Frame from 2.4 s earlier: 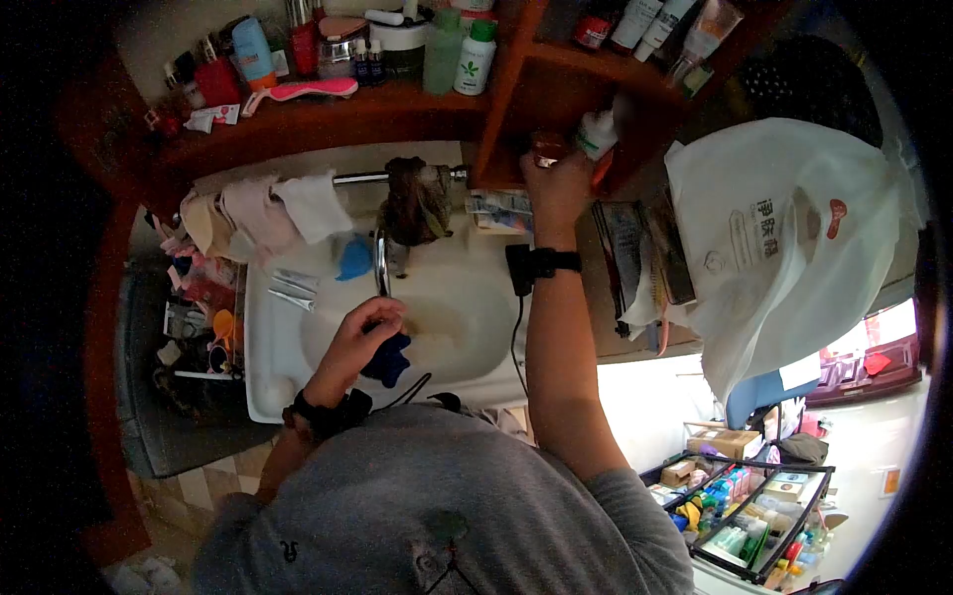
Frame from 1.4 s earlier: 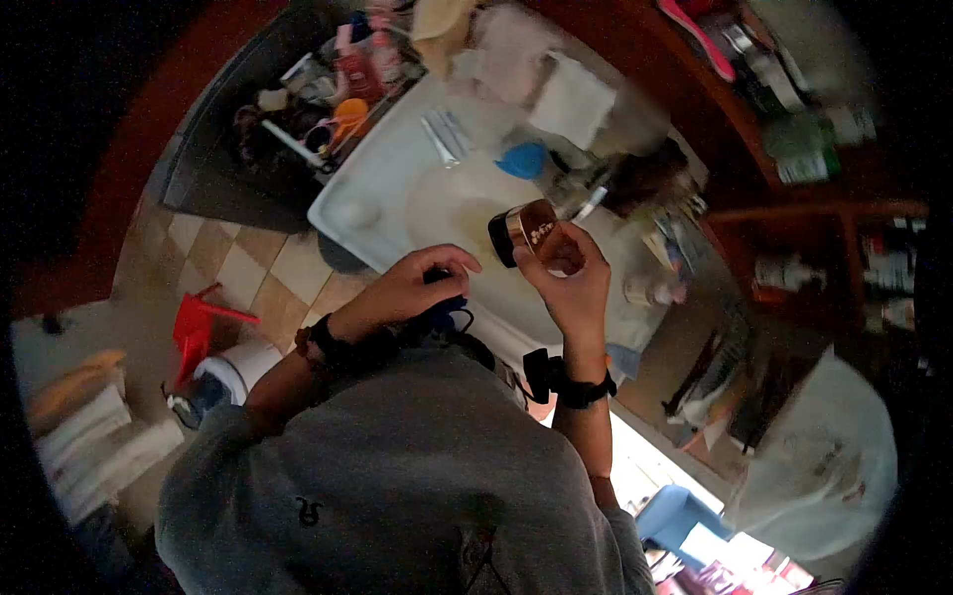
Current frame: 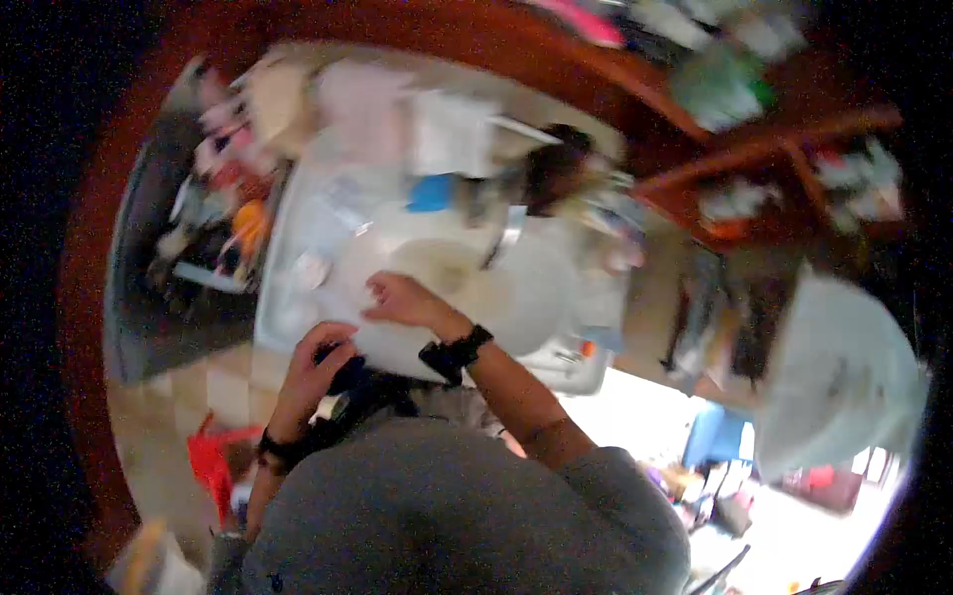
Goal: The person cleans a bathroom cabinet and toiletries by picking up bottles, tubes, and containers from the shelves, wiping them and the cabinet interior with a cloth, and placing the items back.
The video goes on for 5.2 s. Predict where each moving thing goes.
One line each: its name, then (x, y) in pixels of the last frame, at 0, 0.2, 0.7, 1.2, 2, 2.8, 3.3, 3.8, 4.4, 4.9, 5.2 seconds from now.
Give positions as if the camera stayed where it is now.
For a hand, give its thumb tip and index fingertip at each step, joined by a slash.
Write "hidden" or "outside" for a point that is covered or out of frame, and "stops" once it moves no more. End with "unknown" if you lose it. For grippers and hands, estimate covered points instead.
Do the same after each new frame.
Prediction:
white pump bottle with green label: (736, 201) (736, 201) (732, 201) (723, 195) (710, 288) (606, 315) (616, 321) stops
orange tube: (725, 229) (725, 229) (725, 229) (725, 229) (725, 229) (725, 229) (725, 229) (725, 229) (739, 235) (652, 293) (647, 307)
dark blue cloth: (343, 369) (404, 359) (519, 343) (561, 325) (583, 328) (533, 330) (541, 336) (533, 334) (561, 333) (648, 351) (644, 344)
left hand: (353, 348)/(354, 333) (418, 333)/(422, 319) (548, 315)/(549, 304) (590, 299)/(596, 286) (625, 299)/(641, 264) (563, 307)/(574, 287) (574, 308)/(583, 293) (567, 306)/(576, 290) (569, 323)/(596, 298) (642, 331)/(680, 244) (646, 342)/(675, 261)
right hand: (368, 318)/(374, 289) (539, 290)/(541, 264) (772, 193)/(780, 203) (763, 180)/(768, 193) (754, 269)/(755, 261) (607, 305)/(613, 297) (604, 312)/(616, 302) (637, 289)/(649, 280) (753, 249)/(751, 244) (675, 315)/(672, 300) (658, 327)/(660, 310)

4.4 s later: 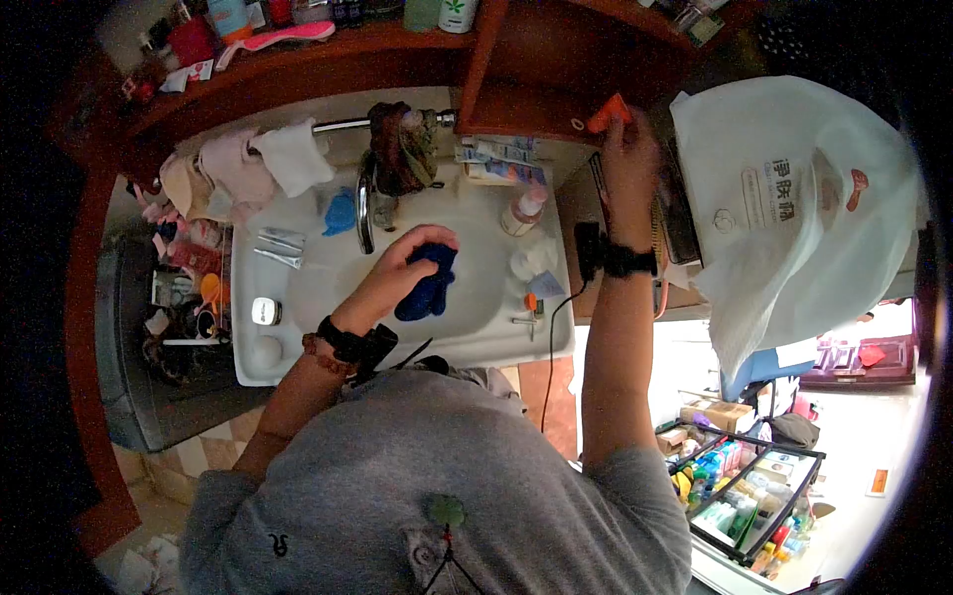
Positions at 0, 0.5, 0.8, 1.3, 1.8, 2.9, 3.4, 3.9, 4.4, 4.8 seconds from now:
orange tube: (608, 115) (491, 206) (476, 218) (464, 222) (417, 180) hidden hidden (523, 279) (546, 329) (542, 323)
dark blue cloth: (427, 283) (458, 253) (446, 248) (438, 270) (414, 245) (472, 315) (490, 295) (474, 306) (442, 283) (428, 290)
left hand: (432, 270)/(452, 237) (416, 231)/(443, 138) (448, 244)/(431, 154) (429, 224)/(434, 196) (400, 198)/(408, 183) (476, 292)/(489, 276) (487, 316)/(499, 261) (459, 286)/(478, 262) (427, 271)/(442, 251) (416, 279)/(431, 257)
right hand: (615, 116)/(618, 114) (497, 209)/(495, 198) (478, 228)/(479, 212) (459, 234)/(461, 217) (419, 281)/(425, 246) (491, 309)/(484, 305) (522, 283)/(511, 282) (543, 276)/(531, 273) (559, 322)/(559, 327) (540, 315)/(545, 311)

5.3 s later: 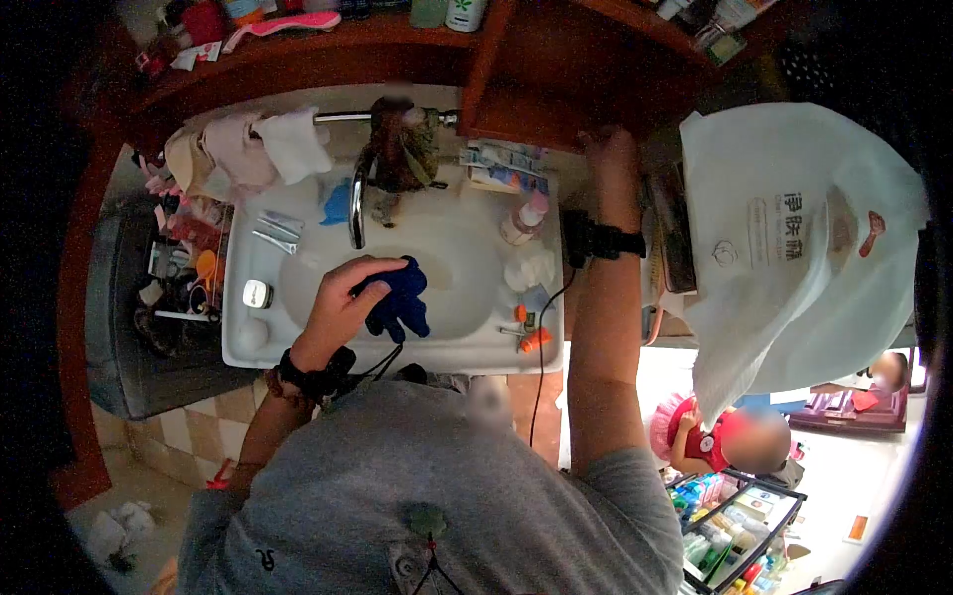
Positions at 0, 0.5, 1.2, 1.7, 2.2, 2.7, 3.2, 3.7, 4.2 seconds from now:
dark blue cloth: (396, 299) (384, 289) (382, 281) (384, 284) (383, 282) (382, 280) (381, 280) (380, 283) (373, 282)
left hand: (389, 282)/(401, 261) (373, 280)/(386, 257) (371, 272)/(383, 250) (374, 273)/(386, 249) (375, 272)/(385, 250) (375, 271)/(385, 250) (372, 273)/(381, 249) (370, 275)/(380, 252) (363, 273)/(371, 251)
right hand: (583, 129)/(594, 129) (567, 125)/(578, 128) (578, 91)/(580, 94) (582, 108)/(580, 106) (573, 114)/(577, 108) (586, 122)/(587, 113) (572, 106)/(574, 105) (540, 93)/(536, 87) (541, 105)/(538, 101)

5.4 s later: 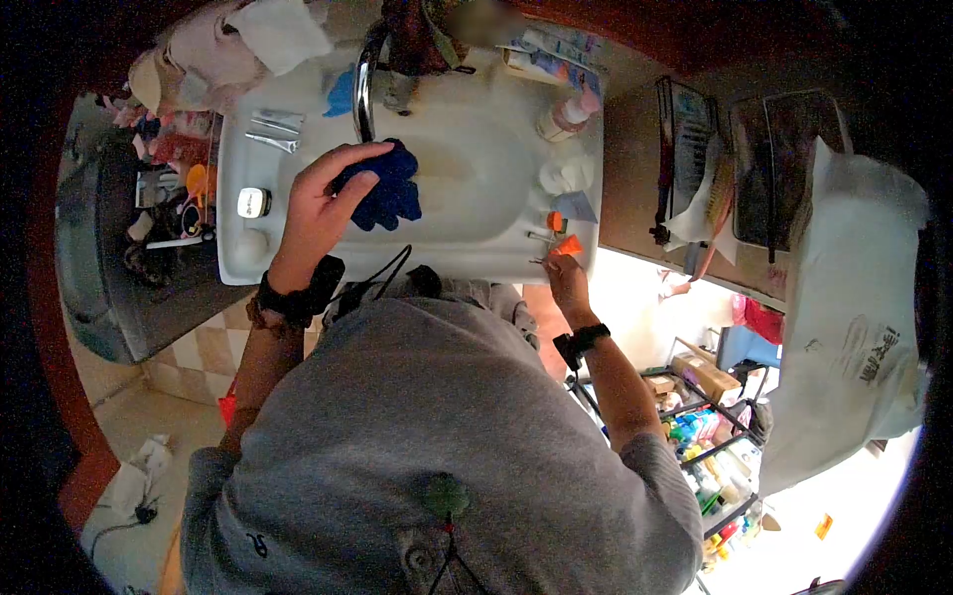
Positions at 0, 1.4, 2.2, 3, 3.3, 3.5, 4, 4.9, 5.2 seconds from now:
dark blue cloth: (384, 186) (645, 40) (554, 41) (539, 40) (534, 44) (539, 40) (528, 42) (271, 206) (268, 220)
small white container with orange cap: (557, 223) (557, 223) (557, 223) (557, 223) (557, 223) (557, 223) (557, 223) (557, 223) (395, 191)
left hand: (369, 176)/(385, 148) (584, 157)/(592, 118) (508, 69)/(508, 55) (492, 72)/(490, 64) (487, 76)/(491, 48) (478, 80)/(484, 47) (485, 59)/(493, 41) (256, 222)/(237, 205) (254, 237)/(237, 222)
right hand: (547, 264)/(550, 259) (782, 65)/(791, 55) outside outside outside (575, 17)/(561, 1) outside (414, 167)/(407, 149) (405, 204)/(404, 194)

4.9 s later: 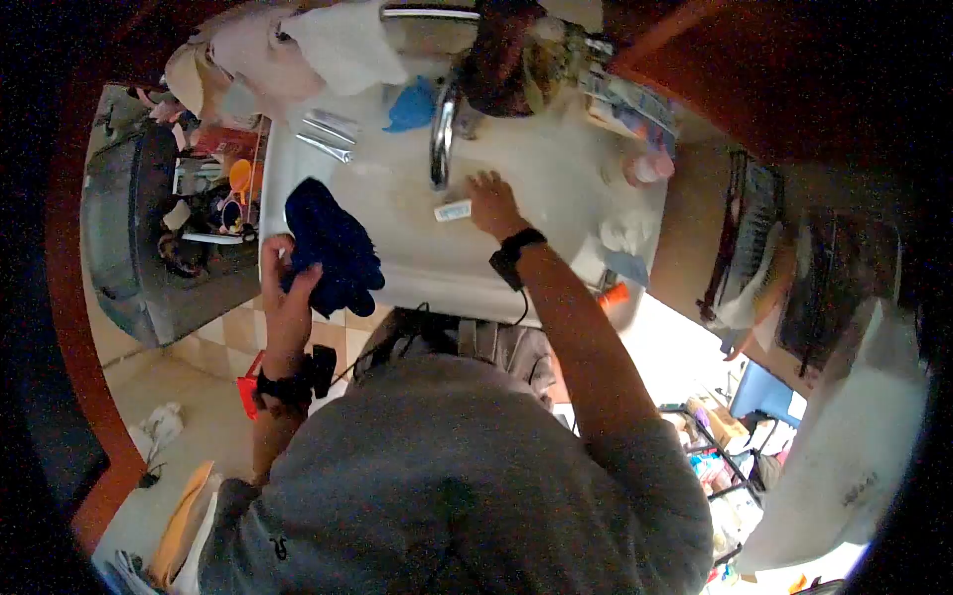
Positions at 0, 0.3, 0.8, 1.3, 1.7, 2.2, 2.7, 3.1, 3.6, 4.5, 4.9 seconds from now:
dark blue cloth: (332, 250) (325, 255) (370, 223) (415, 223) (451, 248) (451, 209) (459, 198) (433, 205) (462, 200) (449, 201) (468, 204)
small white container with orange cap: (454, 211) (454, 221) (559, 295) (619, 307) stops
left hand: (315, 266)/(294, 244) (309, 271)/(290, 253) (357, 234)/(345, 213) (419, 221)/(410, 198) (445, 230)/(443, 213) (426, 233)/(428, 208) (425, 213)/(424, 197) (427, 187)/(437, 190) (430, 203)/(432, 197) (445, 214)/(444, 196) (453, 180)/(471, 190)
right hand: (475, 199)/(470, 179) (459, 229)/(458, 218) (548, 295)/(562, 284) (625, 311)/(638, 315) (466, 242)/(470, 228) (470, 231)/(474, 215) (476, 200)/(494, 188) (439, 189)/(446, 178) (473, 217)/(491, 190) (466, 220)/(464, 206) (495, 204)/(502, 187)

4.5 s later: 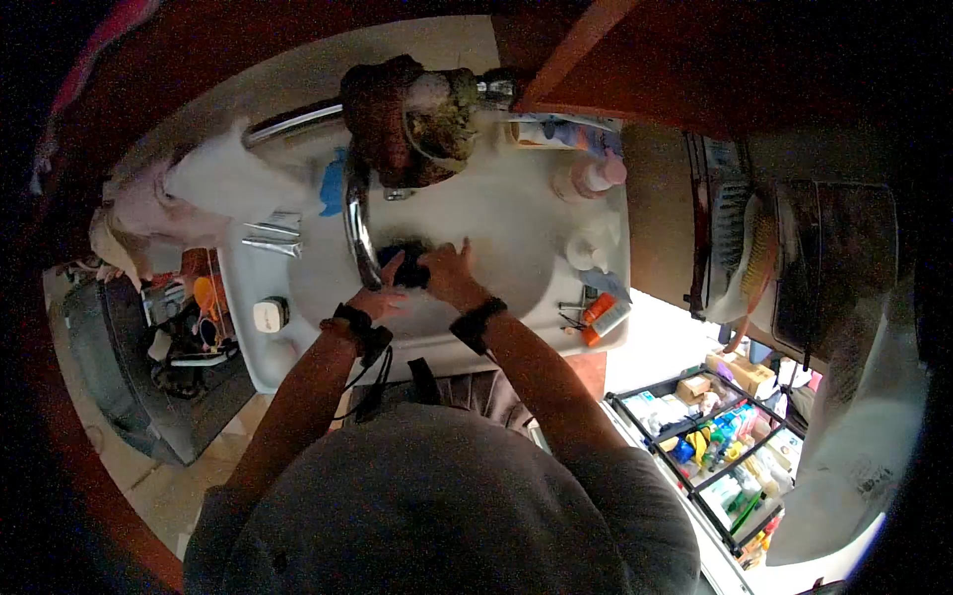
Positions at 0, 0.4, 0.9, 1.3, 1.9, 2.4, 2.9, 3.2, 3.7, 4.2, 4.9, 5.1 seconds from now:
dark blue cloth: (407, 265) (424, 270) (431, 274) (431, 278) (446, 302) (436, 289) (430, 297) (445, 319) (583, 307) (627, 121) (577, 84) (546, 130)
left hand: (407, 280)/(402, 259) (400, 252)/(423, 254) (447, 311)/(444, 302) (438, 296)/(431, 283) (465, 332)/(457, 327) (452, 306)/(447, 301) (439, 326)/(431, 282) (452, 342)/(439, 294) (501, 365)/(494, 303) (623, 234)/(560, 59) (607, 204)/(525, 13) (558, 207)/(495, 74)
right hand: (429, 281)/(423, 266) (449, 263)/(453, 241) (419, 269)/(419, 252) (415, 264)/(421, 261) (434, 269)/(438, 278) (435, 259)/(438, 270) (433, 282)/(444, 260) (475, 343)/(478, 320) (730, 272)/(752, 259) (743, 12)/(753, 19) outside outside

